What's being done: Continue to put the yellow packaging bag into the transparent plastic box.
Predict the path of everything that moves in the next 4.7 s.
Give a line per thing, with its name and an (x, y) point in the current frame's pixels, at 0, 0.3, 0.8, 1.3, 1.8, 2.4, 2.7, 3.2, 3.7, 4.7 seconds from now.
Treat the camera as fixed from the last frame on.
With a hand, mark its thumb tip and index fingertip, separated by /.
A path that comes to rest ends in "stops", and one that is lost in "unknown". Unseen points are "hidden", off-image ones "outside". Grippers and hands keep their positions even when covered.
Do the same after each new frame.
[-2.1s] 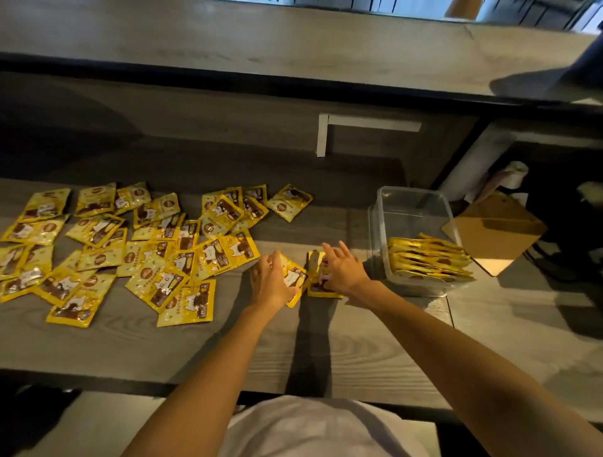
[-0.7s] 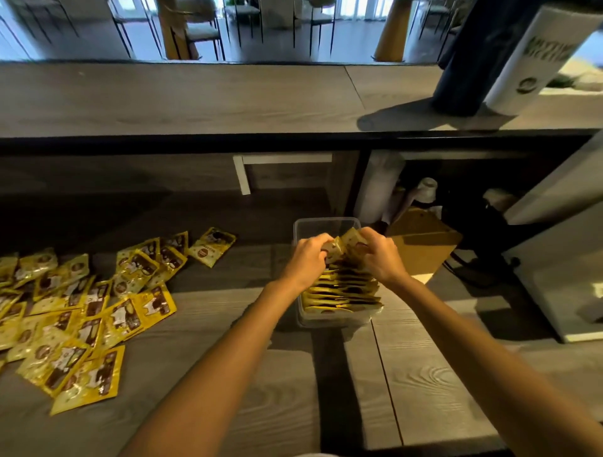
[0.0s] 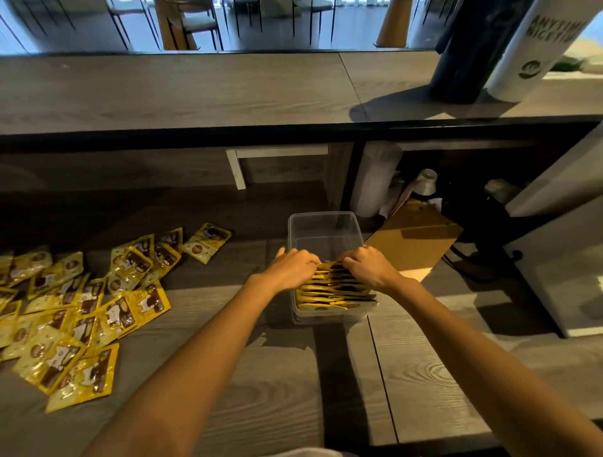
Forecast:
yellow snack packet: (50, 359) (50, 359) (50, 359) (50, 359) (64, 338) (177, 307) (193, 311) (197, 312) (221, 246) (316, 261)
yellow snack packet: (115, 318) (115, 318) (115, 318) (115, 318) (115, 316) (216, 306) (226, 309) (240, 312) (264, 225) (338, 254)
yellow snack packet: (82, 331) (82, 331) (82, 331) (82, 331) (82, 331) (154, 311) (160, 308) (167, 311) stops
yellow snack packet: (149, 302) (149, 302) (149, 302) (149, 302) (149, 302) (246, 300) (270, 317) stops
left hand: (310, 262)/(319, 273) (314, 258)/(320, 256) (286, 241)/(293, 233) (124, 322)/(126, 312) (94, 353)/(83, 333) (183, 333)/(190, 305) (196, 325)/(176, 293) (186, 317)/(170, 281) (212, 245)/(215, 246) (308, 249)/(310, 261)
right hand: (342, 255)/(335, 265) (341, 255)/(337, 267) (320, 246)/(319, 243) (170, 332)/(159, 315) (129, 357)/(119, 327) (212, 328)/(223, 317) (223, 322)/(223, 286) (225, 298)/(233, 286) (268, 217)/(272, 200) (353, 250)/(340, 253)

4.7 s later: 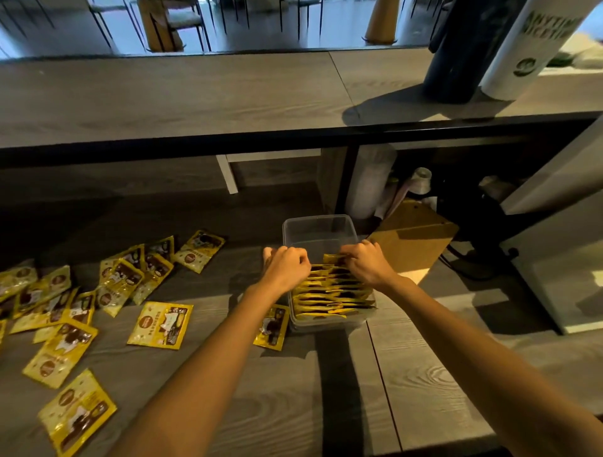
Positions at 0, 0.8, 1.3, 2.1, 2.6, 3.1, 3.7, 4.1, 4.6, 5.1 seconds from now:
yellow snack packet: (161, 325) (161, 325) (161, 325) (205, 329) (211, 355) (217, 316) (303, 232) (322, 243) (317, 268) (319, 266)
yellow snack packet: (270, 327) (270, 327) (270, 327) (233, 334) (247, 347) (246, 296) (335, 229) (341, 242) (334, 265) (333, 264)
left hand: (304, 256)/(307, 267) (310, 259)/(311, 277) (280, 246)/(286, 243) (195, 341)/(198, 337) (199, 368)/(202, 316) (190, 309)/(195, 310) (284, 226)/(288, 220) (307, 239)/(316, 235) (305, 261)/(312, 271) (306, 256)/(315, 257)
right hand: (350, 254)/(336, 258) (338, 264)/(329, 272) (315, 263)/(310, 250) (236, 343)/(230, 311) (244, 353)/(255, 308) (245, 291)/(244, 284) (338, 233)/(339, 219) (343, 241)/(339, 237) (337, 258)/(339, 274) (334, 256)/(330, 267)

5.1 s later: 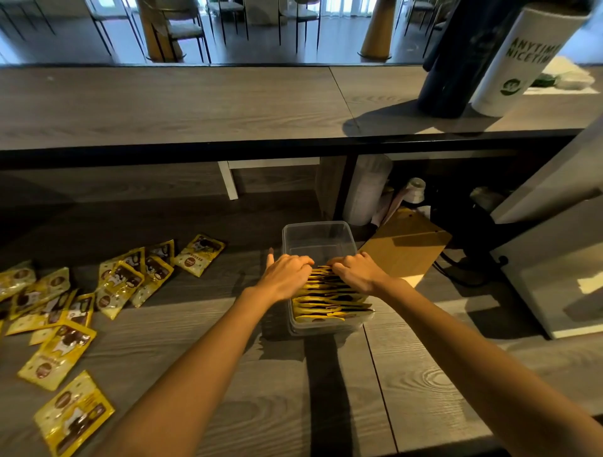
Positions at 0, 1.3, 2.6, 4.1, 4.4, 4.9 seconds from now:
yellow snack packet: (57, 354) (56, 348) (167, 325) (316, 267) (315, 266) hidden
yellow snack packet: (74, 414) (144, 350) (197, 315) (334, 265) (330, 262) hidden
left hand: (306, 261)/(314, 261) (84, 357)/(83, 336) (146, 323)/(145, 308) (307, 260)/(313, 269) (308, 258)/(311, 266) (254, 239)/(261, 233)
right hand: (332, 261)/(328, 272) (141, 370)/(126, 344) (198, 312)/(209, 307) (337, 260)/(335, 272) (334, 259)/(327, 265) (292, 256)/(286, 242)

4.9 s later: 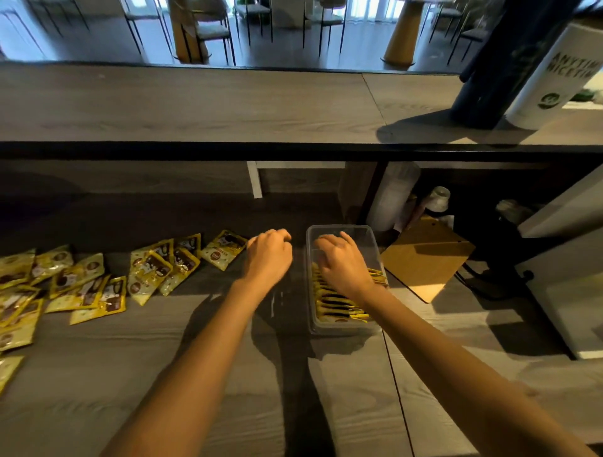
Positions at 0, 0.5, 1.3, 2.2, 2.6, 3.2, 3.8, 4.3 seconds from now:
yellow snack packet: (148, 276) (148, 276) (155, 291) (183, 347) (219, 284) (332, 233) (333, 264) (334, 266)
yellow snack packet: (180, 269) (180, 269) (202, 283) (250, 348) (262, 285) (355, 228) (353, 256) (351, 264)
left hand: (281, 237)/(287, 232) (158, 287)/(156, 277) (152, 316)/(162, 289) (178, 344)/(182, 315) (196, 275)/(205, 266) (319, 227)/(334, 221) (327, 261)/(334, 263) (329, 262)/(331, 270)
right hand: (317, 256)/(311, 242) (189, 305)/(187, 281) (197, 304)/(203, 288) (235, 343)/(239, 310) (259, 276)/(262, 264) (363, 233)/(357, 223) (360, 257)/(350, 253) (361, 257)/(349, 261)

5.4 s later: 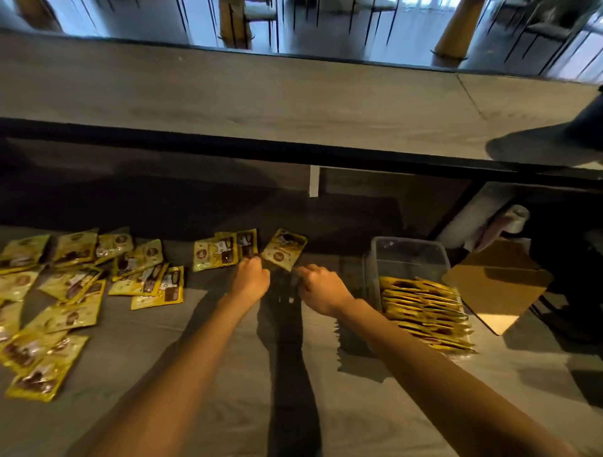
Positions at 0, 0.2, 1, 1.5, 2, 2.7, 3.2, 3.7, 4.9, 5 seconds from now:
yellow snack packet: (215, 253) (213, 253) (257, 316) (253, 340) (313, 255) (411, 264) (401, 275) (400, 279) hidden hidden
yellow snack packet: (284, 249) (283, 246) (306, 303) (322, 326) (351, 253) (430, 261) (413, 273) (413, 278) hidden hidden
left hand: (259, 267)/(255, 267) (238, 276)/(230, 279) (256, 315)/(254, 280) (253, 341)/(251, 316) (298, 250)/(304, 255) (402, 262)/(408, 265) (398, 269)/(393, 285) (400, 271)/(395, 273) (180, 304)/(179, 279) (179, 309)/(183, 281)
right hand: (300, 287)/(297, 274) (278, 289)/(281, 276) (300, 313)/(295, 280) (303, 319)/(311, 299) (356, 243)/(356, 236) (441, 263)/(440, 254) (433, 275)/(421, 268) (434, 275)/(423, 282) (221, 282)/(234, 265) (227, 288)/(236, 264)

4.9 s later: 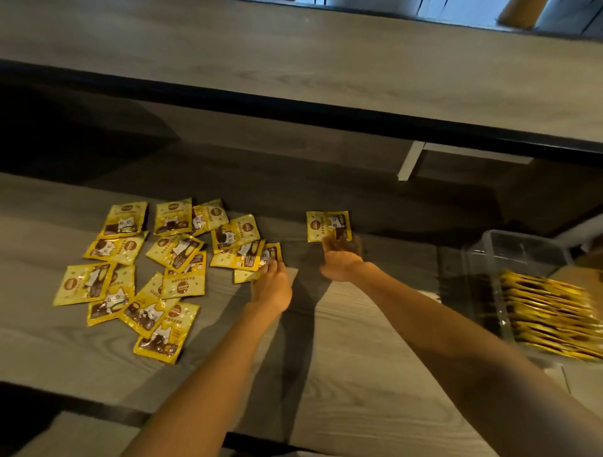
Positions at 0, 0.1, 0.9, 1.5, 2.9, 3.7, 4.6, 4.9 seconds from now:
yellow snack packet: (262, 263) (266, 262) (316, 301) (351, 300) (529, 267) (540, 275) hidden hidden
yellow snack packet: (329, 226) (333, 230) (364, 294) (397, 301) (542, 268) (533, 270) hidden hidden
left hand: (282, 281)/(277, 256) (281, 286)/(281, 258) (302, 309)/(318, 269) (338, 288)/(343, 281) (511, 268)/(514, 266) (530, 266)/(519, 274) (239, 289)/(232, 268) (181, 308)/(158, 285)
right hand: (321, 263)/(328, 246) (328, 270)/(331, 246) (363, 310)/(347, 269) (407, 289)/(399, 273) (559, 269)/(542, 266) (560, 270)/(537, 263) (285, 312)/(277, 289) (218, 315)/(194, 281)

